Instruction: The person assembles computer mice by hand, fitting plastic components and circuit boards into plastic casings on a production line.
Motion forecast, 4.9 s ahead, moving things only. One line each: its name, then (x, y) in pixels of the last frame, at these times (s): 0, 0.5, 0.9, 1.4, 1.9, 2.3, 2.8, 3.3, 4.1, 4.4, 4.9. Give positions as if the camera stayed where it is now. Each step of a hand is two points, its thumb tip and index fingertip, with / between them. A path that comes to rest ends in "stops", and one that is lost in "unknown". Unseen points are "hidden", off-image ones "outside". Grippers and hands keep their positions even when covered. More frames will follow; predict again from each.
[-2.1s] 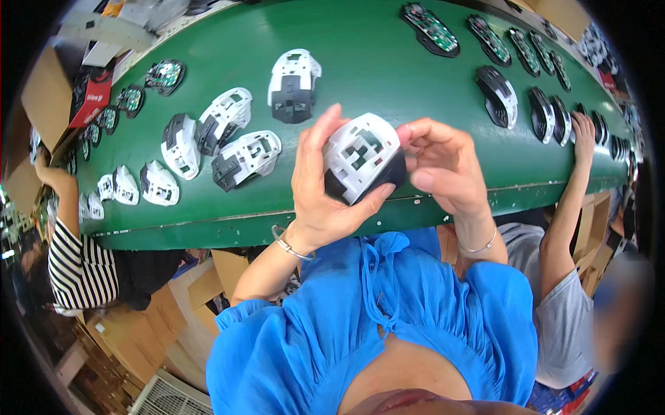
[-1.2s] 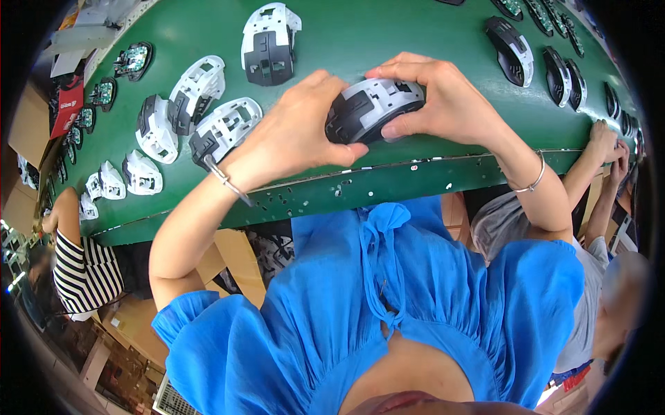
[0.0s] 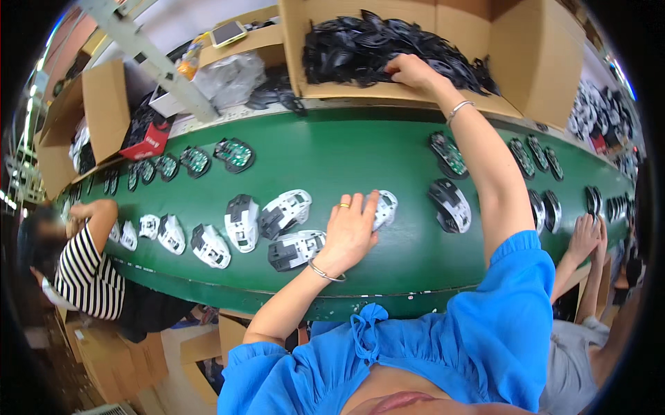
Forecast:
white and black mouse shell: (374, 211) (380, 202) (359, 227) (350, 260) (356, 252) (355, 249) (364, 265) (375, 263) (424, 193) (422, 202) (422, 202)
white and black mouse shell: (297, 250) (297, 250) (297, 250) (297, 250) (297, 250) (297, 250) (297, 250) (297, 250) (320, 247) (340, 244) (303, 211)
black plastic side panel: hidden hidden (382, 242) (382, 262) (365, 257) (368, 254) (373, 277) (380, 274) (417, 202) (415, 214) (415, 214)
left hand: (370, 232)/(373, 192) (380, 221)/(369, 180) (357, 224)/(372, 203) (351, 263)/(353, 236) (333, 238)/(357, 225) (376, 267)/(349, 225) (370, 288)/(359, 240) (358, 286)/(364, 248) (318, 270)/(318, 229) (346, 261)/(344, 225) (314, 226)/(298, 194)
right hand: (395, 76)/(386, 67) (415, 83)/(416, 75) (398, 270)/(393, 256) (397, 268)/(402, 259) (372, 270)/(381, 267) (366, 276)/(374, 260) (377, 276)/(378, 267) (383, 279)/(383, 243) (412, 203)/(438, 180) (388, 81)/(389, 71) (385, 70)/(389, 68)

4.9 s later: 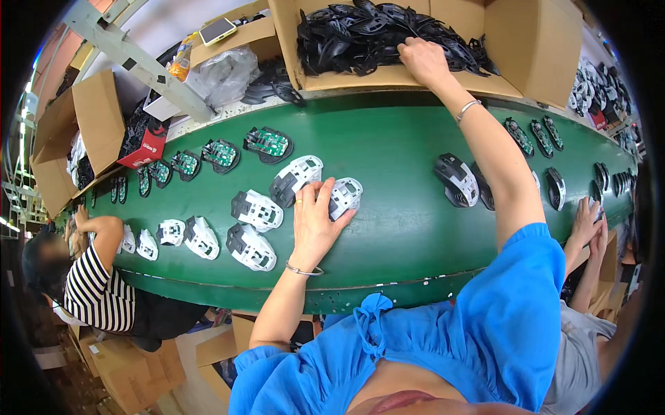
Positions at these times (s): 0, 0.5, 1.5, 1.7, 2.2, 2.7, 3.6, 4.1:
white and black mouse shell: (338, 198) (318, 200) (353, 216) (353, 215) (350, 220) (351, 221) (361, 236) (365, 243)
black plastic side panel: hidden (428, 96) (378, 220) (364, 217) (366, 222) (366, 228) (370, 250) (370, 255)
left hand: (349, 212)/(331, 181) (308, 184)/(323, 179) (327, 200)/(353, 194) (324, 204)/(350, 191) (317, 211)/(343, 194) (370, 242)/(340, 200) (351, 267)/(343, 217) (346, 269)/(351, 230)
right hand: (403, 55)/(407, 53) (429, 88)/(433, 91) (384, 221)/(388, 217) (370, 218)/(377, 218) (371, 222)/(384, 230) (367, 245)/(381, 246) (387, 229)/(386, 230) (372, 258)/(366, 222)

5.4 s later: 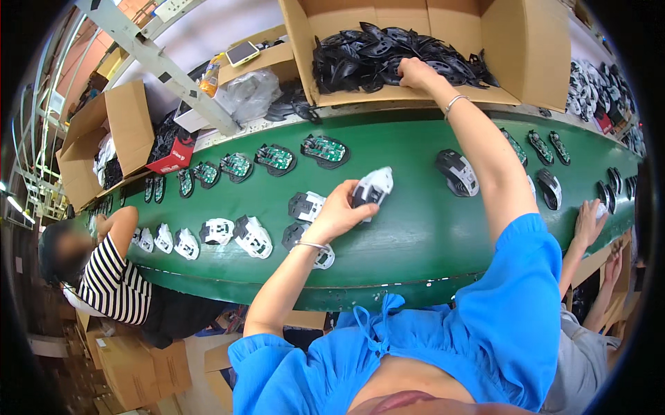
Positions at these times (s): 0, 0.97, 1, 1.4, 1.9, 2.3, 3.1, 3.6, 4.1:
white and black mouse shell: (372, 190) (356, 182) (354, 184) (349, 195) (357, 236) (376, 239) (385, 251) (383, 220) (387, 163)
white and black mouse shell: (306, 245) (306, 245) (306, 245) (306, 245) (306, 245) (306, 245) (306, 245) (306, 245) (282, 225)
black plastic side panel: hidden (366, 184) (364, 187) (362, 197) (371, 248) (385, 252) (387, 262) (383, 234) (382, 174)
left hand: (375, 208)/(366, 187) (333, 174)/(364, 169) (332, 176)/(363, 172) (362, 206)/(345, 185) (376, 258)/(343, 214) (373, 275)/(366, 223) (366, 273)/(373, 239) (364, 240)/(367, 201) (306, 253)/(316, 241)
right hand: (405, 80)/(403, 74) (378, 193)/(381, 188) (376, 196)/(380, 191) (373, 216)/(382, 216) (378, 247)/(374, 232) (399, 240)/(394, 236) (397, 258)/(394, 230) (391, 231)/(395, 200) (403, 71)/(401, 67)

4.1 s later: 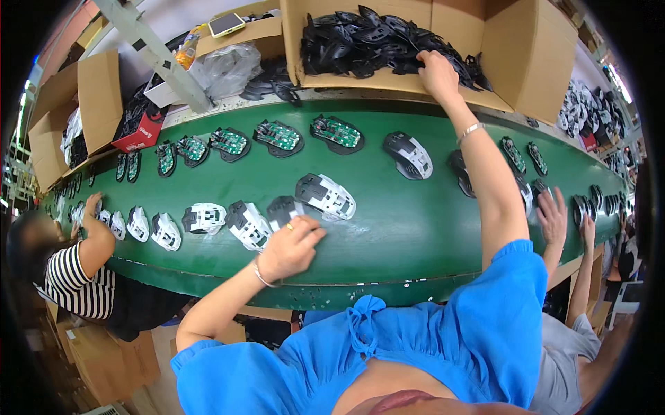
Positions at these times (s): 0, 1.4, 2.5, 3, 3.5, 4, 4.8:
white and black mouse shell: (325, 195) (312, 218) (330, 225) (323, 240) (319, 217) (311, 223) (328, 231)
white and black mouse shell: (288, 215) (256, 194) stops
black plastic side panel: hidden (382, 226) (350, 219) (374, 221) (386, 216) (322, 225) (343, 248)
left hand: (309, 245)/(322, 232) (320, 226)/(296, 206) (322, 202)/(334, 202) (305, 235)/(340, 223) (325, 233)/(306, 205) (285, 204)/(320, 202) (340, 258)/(317, 199)
right hand: (422, 64)/(420, 59) (403, 216)/(402, 212) (372, 231)/(360, 218) (394, 231)/(381, 222) (387, 219)/(393, 223) (327, 234)/(340, 234) (353, 263)/(357, 233)

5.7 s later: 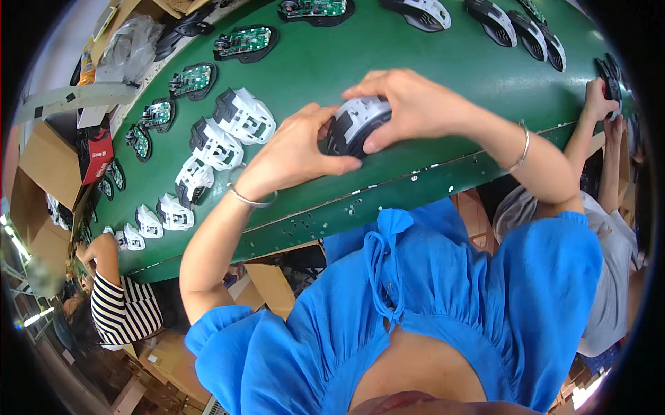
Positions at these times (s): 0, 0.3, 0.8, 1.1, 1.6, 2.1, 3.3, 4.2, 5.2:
white and black mouse shell: (359, 126) (355, 110) (377, 61) (379, 54) stops
white and black mouse shell: (245, 115) (245, 115) (245, 115) (244, 114) (263, 125) (284, 131) (307, 134) (286, 151) (264, 157)
black plastic side panel: (368, 138) (363, 122) (372, 77) (368, 71) stops
black plastic side panel: hidden hidden hidden hidden outside outside (372, 98) (312, 143) (285, 166)
left hand: (347, 164)/(337, 118) (341, 153)/(335, 120) (282, 130)/(269, 96) (270, 124)/(238, 97) (287, 142)/(272, 144) (299, 154)/(261, 119) (301, 158)/(330, 119) (286, 156)/(289, 108) (300, 167)/(245, 121)
right hand: (371, 137)/(352, 85) (378, 133)/(355, 97) (379, 83)/(394, 45) (367, 12)/outside outside outside (383, 104)/(390, 99) (328, 155)/(335, 145) (310, 175)/(327, 171)

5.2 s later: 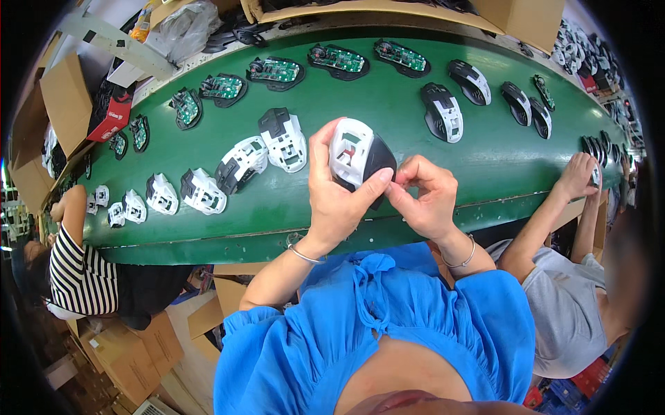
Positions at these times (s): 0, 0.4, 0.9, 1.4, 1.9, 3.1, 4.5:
white and black mouse shell: (356, 156) (379, 153) (382, 155) (358, 162) (366, 152) (390, 104) (390, 104)
white and black mouse shell: (283, 139) (283, 139) (283, 139) (283, 139) (283, 139) (320, 133) (286, 116)
black plastic side panel: (379, 166) (399, 171) (393, 170) (363, 174) (361, 164) (377, 116) (377, 116)
black plastic side panel: hidden hidden hidden hidden hidden outside (314, 116)
left hand: (386, 171)/(343, 124) (387, 183)/(357, 119) (370, 195)/(356, 139) (344, 192)/(341, 155) (340, 190)/(331, 142) (313, 153)/(316, 111) (253, 111)/(293, 96)
right hand: (382, 183)/(396, 183) (404, 186)/(387, 153) (401, 147)/(394, 148) (370, 181)/(365, 145) (373, 163)/(385, 131) outside (317, 139)/(328, 137)

